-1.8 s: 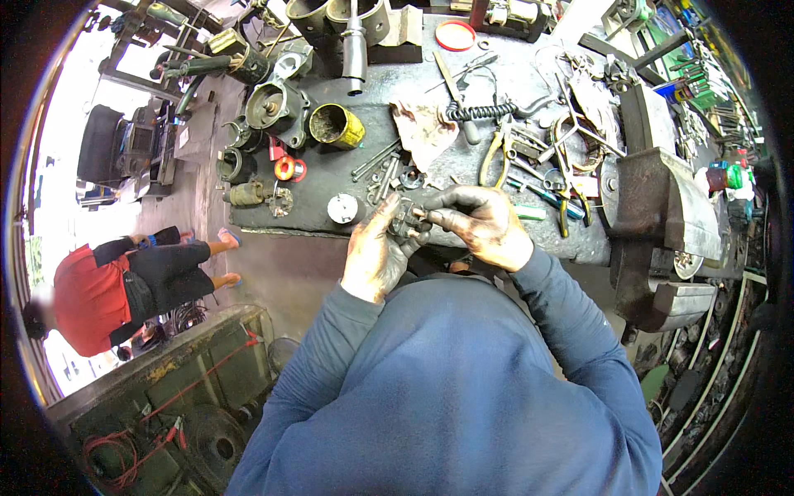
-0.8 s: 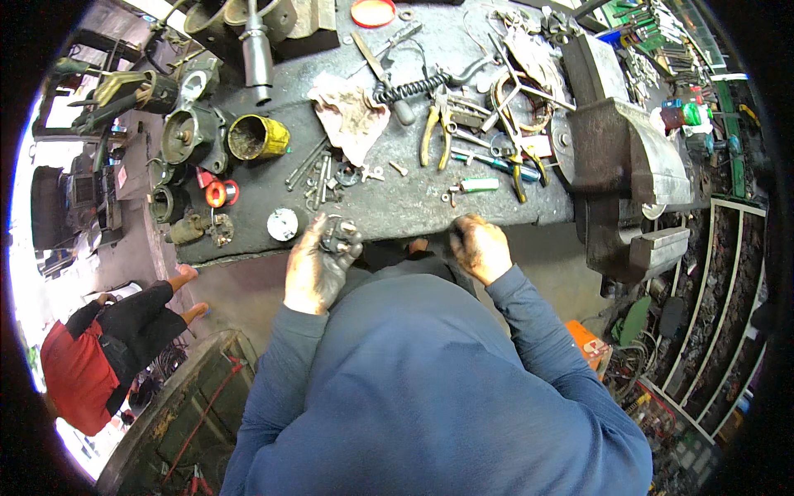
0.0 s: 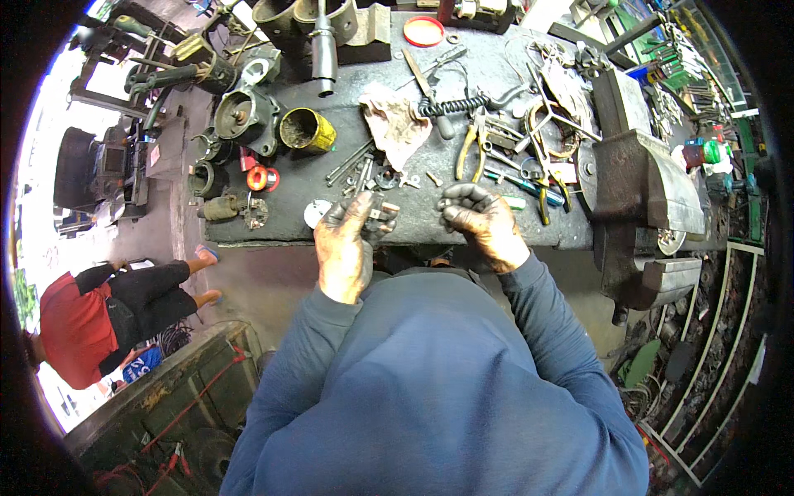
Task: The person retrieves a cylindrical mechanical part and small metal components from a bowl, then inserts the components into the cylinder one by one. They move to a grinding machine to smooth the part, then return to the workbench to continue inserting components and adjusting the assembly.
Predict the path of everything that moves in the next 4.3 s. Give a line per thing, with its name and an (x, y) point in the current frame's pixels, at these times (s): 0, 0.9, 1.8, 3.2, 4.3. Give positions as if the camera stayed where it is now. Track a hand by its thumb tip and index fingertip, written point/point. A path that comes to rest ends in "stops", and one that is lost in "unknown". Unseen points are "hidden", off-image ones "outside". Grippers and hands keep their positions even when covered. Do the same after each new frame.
round black solenoid cap: (376, 217) (393, 205) stops
left hand: (361, 197)/(371, 200) (382, 192)/(385, 191) (383, 189)/(386, 188) (386, 186)/(386, 186) (389, 192)/(387, 187)
right hand: (447, 212)/(445, 197) (414, 196)/(414, 207) (409, 206)/(414, 194) (412, 196)/(413, 196) (413, 197)/(415, 204)

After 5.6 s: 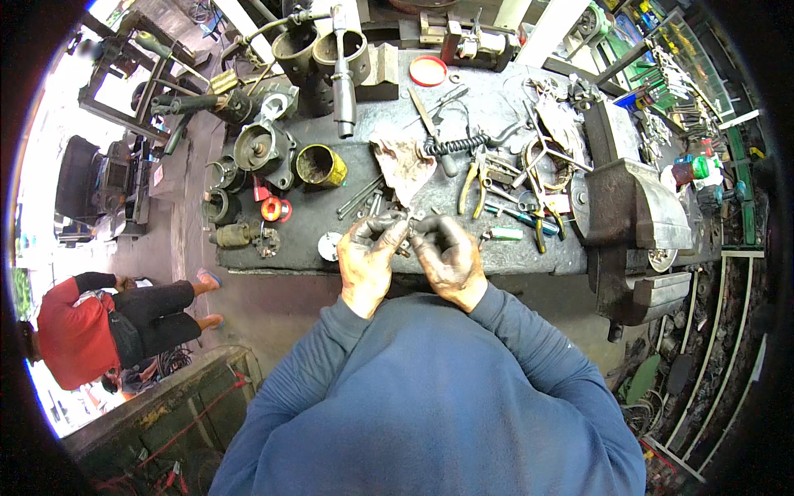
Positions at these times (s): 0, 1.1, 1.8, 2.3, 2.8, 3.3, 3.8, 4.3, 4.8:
round black solenoid cap: (401, 238) (404, 237) (402, 236) (428, 245) (422, 242) (406, 236) (399, 236) stops
blue-handled screwdriver: (524, 218) (524, 218) (524, 218) (524, 218) (524, 218) (524, 218) (511, 214) (523, 206) (459, 238)
left hand: (402, 228)/(401, 223) (406, 224)/(404, 221) (423, 246)/(405, 215) (443, 260)/(419, 206) (437, 260)/(420, 205) (415, 258)/(403, 195) (410, 256)/(394, 195) (410, 255)/(396, 199) (407, 257)/(400, 204)
right hand: (421, 233)/(423, 232) (422, 225)/(420, 232) (421, 238)/(412, 227) (438, 243)/(408, 223) (462, 224)/(461, 217) (524, 227)/(522, 212) (520, 224)/(521, 213) (527, 201)/(530, 190) (473, 252)/(466, 240)

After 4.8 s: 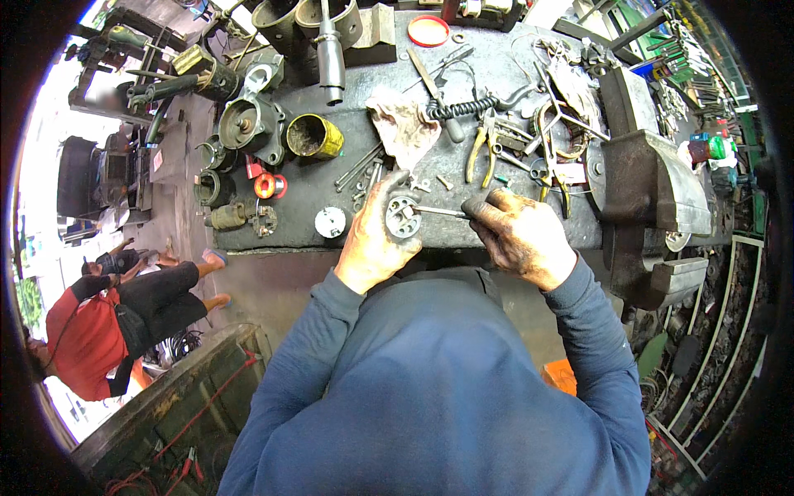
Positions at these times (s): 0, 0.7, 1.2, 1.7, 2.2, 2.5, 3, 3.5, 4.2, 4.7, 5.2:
round black solenoid cap: (402, 216) (370, 226) (406, 209) (433, 237) (446, 255) (442, 262) (427, 256) (420, 245) (421, 236) stops
blue-handled screwdriver: (466, 215) (494, 239) (558, 144) (570, 183) stops
left hand: (411, 231)/(401, 174) (392, 243)/(375, 191) (411, 233)/(401, 165) (448, 251)/(418, 188) (454, 277)/(437, 208) (452, 286)/(433, 217) (430, 281)/(418, 214) (419, 272)/(418, 206) (418, 258)/(415, 199) (420, 257)/(419, 196) (427, 259)/(423, 209)
right hand: (483, 226)/(475, 214) (496, 246)/(500, 232) (550, 141)/(567, 129) (504, 234)/(506, 211) (507, 278)/(512, 259) (495, 290)/(497, 272) (486, 275)/(485, 263) (486, 284)/(488, 269) (483, 283)/(485, 271) (484, 280)/(486, 269) (492, 274)/(492, 262)

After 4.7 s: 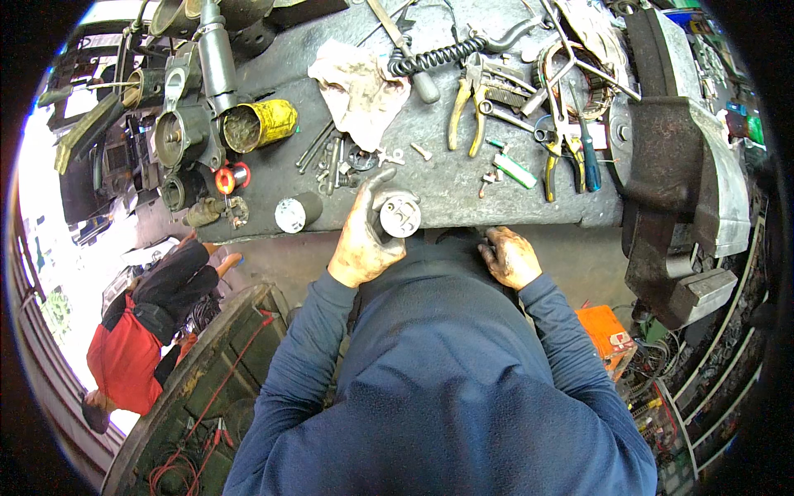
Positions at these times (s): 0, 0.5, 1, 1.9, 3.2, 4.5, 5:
round black solenoid cap: (399, 216) (399, 218) (377, 239) (368, 194) (391, 206) stops
copper terminal bolt with square contact plate: (391, 156) (391, 156) (391, 156) (413, 171) (407, 216) (415, 224) (426, 225)
left hand: (398, 242)/(392, 170) (404, 247)/(398, 185) (402, 254)/(371, 221) (380, 215)/(363, 175) (401, 218)/(382, 184) (408, 226)/(369, 189) (402, 224)/(378, 188)
right hand: (483, 251)/(486, 237) (488, 251)/(490, 235) (437, 199)/(438, 181) (438, 171)/(441, 165) (421, 217)/(420, 209) (423, 228)/(421, 221) (435, 219)/(420, 212)

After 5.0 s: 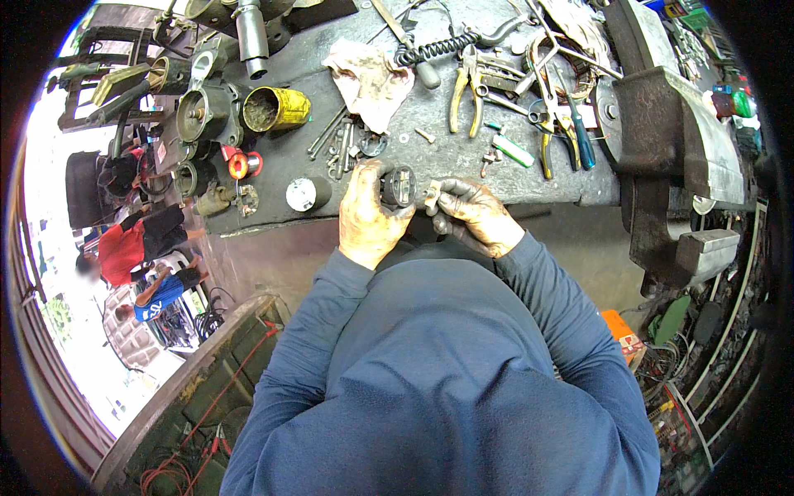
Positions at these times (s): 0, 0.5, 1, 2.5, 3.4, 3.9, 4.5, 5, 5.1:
round black solenoid cap: (397, 187) (397, 189) (395, 189) (419, 224) (407, 216) (405, 211) (407, 210) stops
copper terminal bolt with square contact plate: (432, 196) (439, 198) (444, 196) (449, 205) (437, 200) stops
left hand: (409, 203)/(386, 165) (411, 199)/(388, 166) (406, 200)/(382, 166) (415, 246)/(426, 202) (429, 221)/(420, 199) (424, 209)/(416, 195) (419, 207)/(416, 190) (427, 216)/(419, 194) (431, 224)/(420, 195)
right hand: (440, 195)/(426, 191) (445, 199)/(436, 200) (446, 194)/(434, 196) (451, 201)/(440, 203) (440, 199)/(425, 198) (435, 207)/(423, 200) (439, 206)/(429, 200) stops

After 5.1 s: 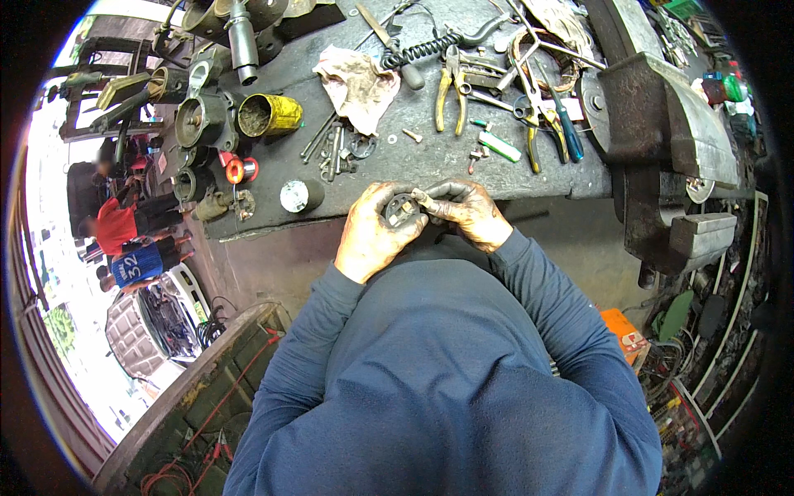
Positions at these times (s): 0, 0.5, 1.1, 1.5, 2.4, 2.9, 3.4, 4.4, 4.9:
round black solenoid cap: (402, 210) (402, 205) (401, 202) (400, 202) (400, 202) (406, 199) (401, 201) (385, 189) (379, 192)
copper terminal bolt with square contact plate: (421, 196) (427, 192) (435, 184) (432, 172) (431, 172) (431, 172) (431, 172) hidden hidden
left hand: (420, 221)/(408, 193) (419, 228)/(406, 190) (419, 224)/(409, 182) (416, 222)/(404, 183) (415, 222)/(404, 182) (420, 221)/(402, 183) (420, 222)/(397, 188) (393, 204)/(380, 188) (389, 206)/(375, 190)
right hand: (427, 204)/(419, 200) (433, 201)/(426, 195) (440, 194)/(434, 188) (438, 178)/(441, 173) (444, 179)/(445, 171) (424, 195)/(411, 197) (413, 202)/(400, 208) (401, 192)/(401, 194) (399, 185)/(399, 180)

